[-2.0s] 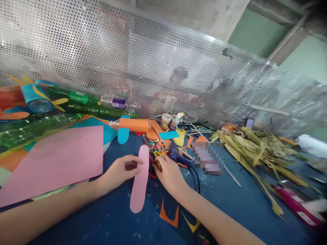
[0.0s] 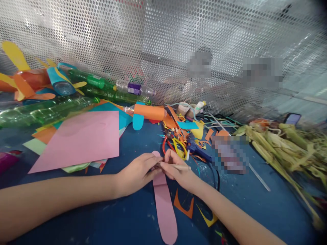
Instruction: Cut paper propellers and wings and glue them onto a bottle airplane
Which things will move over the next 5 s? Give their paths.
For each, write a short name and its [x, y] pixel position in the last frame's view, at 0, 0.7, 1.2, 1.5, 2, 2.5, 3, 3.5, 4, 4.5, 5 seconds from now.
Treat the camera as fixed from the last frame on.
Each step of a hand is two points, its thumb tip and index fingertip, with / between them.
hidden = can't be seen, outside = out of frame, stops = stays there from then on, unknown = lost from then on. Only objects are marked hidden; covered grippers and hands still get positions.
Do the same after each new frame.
beige pen: [176, 167] [173, 165] [180, 158] [174, 160] [171, 164] [170, 164] [171, 163] [177, 162] [181, 163] [181, 164] [171, 164]
left hand: [159, 170]/[165, 163] [160, 170]/[160, 172] [160, 182]/[159, 179] [162, 199]/[161, 190] [162, 202]/[162, 188] [163, 200]/[161, 188] [162, 200]/[162, 187] [162, 200]/[163, 186] [162, 197]/[163, 185] [162, 199]/[163, 186] [162, 201]/[162, 188]
right hand: [161, 162]/[168, 164] [162, 160]/[168, 165] [173, 150]/[176, 156] [169, 152]/[174, 160] [166, 156]/[174, 164] [165, 157]/[174, 166] [165, 156]/[173, 165] [173, 154]/[180, 163] [176, 156]/[184, 163] [176, 155]/[185, 163] [166, 155]/[175, 163]

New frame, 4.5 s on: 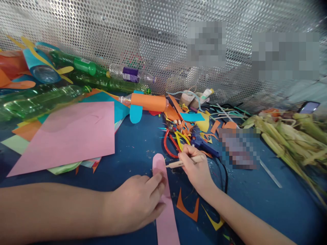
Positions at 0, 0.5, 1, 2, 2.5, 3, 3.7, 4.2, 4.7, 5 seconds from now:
pink rounded paper strip: [166, 200] [166, 200] [172, 190] [160, 206] [165, 203] stops
beige pen: [185, 162] [174, 162] [181, 157] [188, 152] [174, 163] [172, 166] [172, 165] [181, 162] [184, 163] [190, 152]
left hand: [163, 202]/[164, 186] [163, 205]/[164, 189] [167, 218]/[159, 188] [167, 226]/[160, 197] [163, 220]/[162, 190] [163, 219]/[162, 188] [163, 218]/[163, 186] [162, 217]/[162, 186] [162, 215]/[166, 186] [162, 202]/[164, 189]
right hand: [180, 152]/[190, 162] [168, 152]/[178, 162] [177, 146]/[184, 157] [191, 138]/[187, 149] [168, 154]/[177, 163] [166, 158]/[175, 166] [166, 156]/[174, 165] [176, 153]/[187, 163] [179, 155]/[189, 165] [188, 143]/[194, 154]

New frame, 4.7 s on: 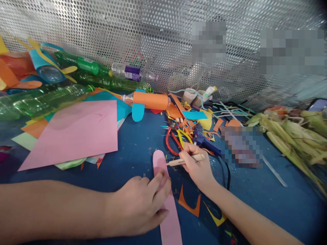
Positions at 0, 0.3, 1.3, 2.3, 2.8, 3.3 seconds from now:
pink rounded paper strip: [168, 199] [168, 199] [168, 199] [168, 199] [163, 204] [147, 149]
beige pen: [185, 160] [192, 149] [172, 161] [214, 130] [218, 135] hidden
left hand: [164, 210]/[168, 182] [164, 197]/[166, 185] [152, 154]/[158, 152] [161, 170]/[159, 146] [159, 162]/[166, 146] [165, 122]/[163, 124]
right hand: [181, 152]/[191, 162] [190, 141]/[196, 152] [169, 155]/[172, 161] [208, 129]/[206, 130] [181, 144]/[184, 149] [190, 144]/[189, 147]

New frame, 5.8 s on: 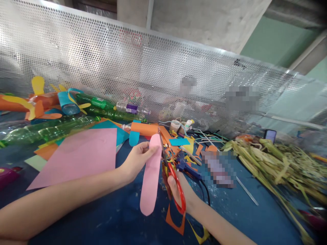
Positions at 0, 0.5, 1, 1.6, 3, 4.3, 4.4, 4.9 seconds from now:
pink rounded paper strip: [151, 176] [148, 166] [146, 163] [143, 156] [128, 152] [130, 155] [130, 155] [132, 148]
red and yellow scissors: [170, 172] [170, 169] [170, 169] [171, 167] [166, 180] [170, 176] [170, 176] [168, 172]
left hand: [159, 146]/[159, 150] [158, 145]/[156, 150] [157, 143]/[156, 150] [153, 141]/[153, 142] [152, 145]/[152, 161] [155, 149]/[154, 165] [155, 148]/[153, 164] [152, 146]/[150, 159]

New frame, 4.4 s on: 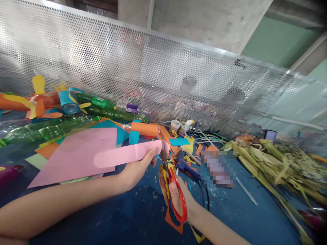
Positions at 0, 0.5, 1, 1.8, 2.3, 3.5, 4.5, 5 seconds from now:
pink rounded paper strip: [130, 154] [132, 147] [134, 141] [135, 130] [140, 131] [146, 134] [144, 129] [151, 134]
red and yellow scissors: [170, 175] [168, 171] [168, 169] [169, 170] [168, 171] [168, 172] [168, 172] [171, 165]
left hand: [155, 148]/[153, 164] [152, 145]/[150, 158] [152, 144]/[152, 149] [151, 138]/[152, 139] [149, 135]/[151, 136] [152, 140]/[154, 143] [154, 142]/[156, 143] [158, 149]/[158, 152]
right hand: [169, 183]/[164, 188] [167, 180]/[164, 186] [168, 177]/[165, 184] [167, 177]/[168, 183] [167, 177]/[168, 184] [165, 177]/[164, 184] [165, 174]/[166, 186] [160, 168]/[167, 170]

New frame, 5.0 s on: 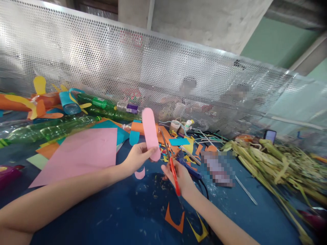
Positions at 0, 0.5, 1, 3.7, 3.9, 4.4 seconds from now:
pink rounded paper strip: [151, 134] [163, 170] [154, 172] [148, 165] [146, 162] [143, 157]
red and yellow scissors: [171, 165] [183, 158] [173, 173] [172, 167] stops
left hand: [158, 148]/[158, 152] [164, 162]/[166, 163] [158, 149]/[158, 157] [156, 145]/[157, 151] [155, 144]/[156, 152] [155, 142]/[156, 149]
right hand: [160, 167]/[167, 170] [166, 163]/[176, 165] [169, 168]/[156, 175] [166, 170]/[171, 180] [165, 169]/[172, 178] [165, 167]/[173, 177]

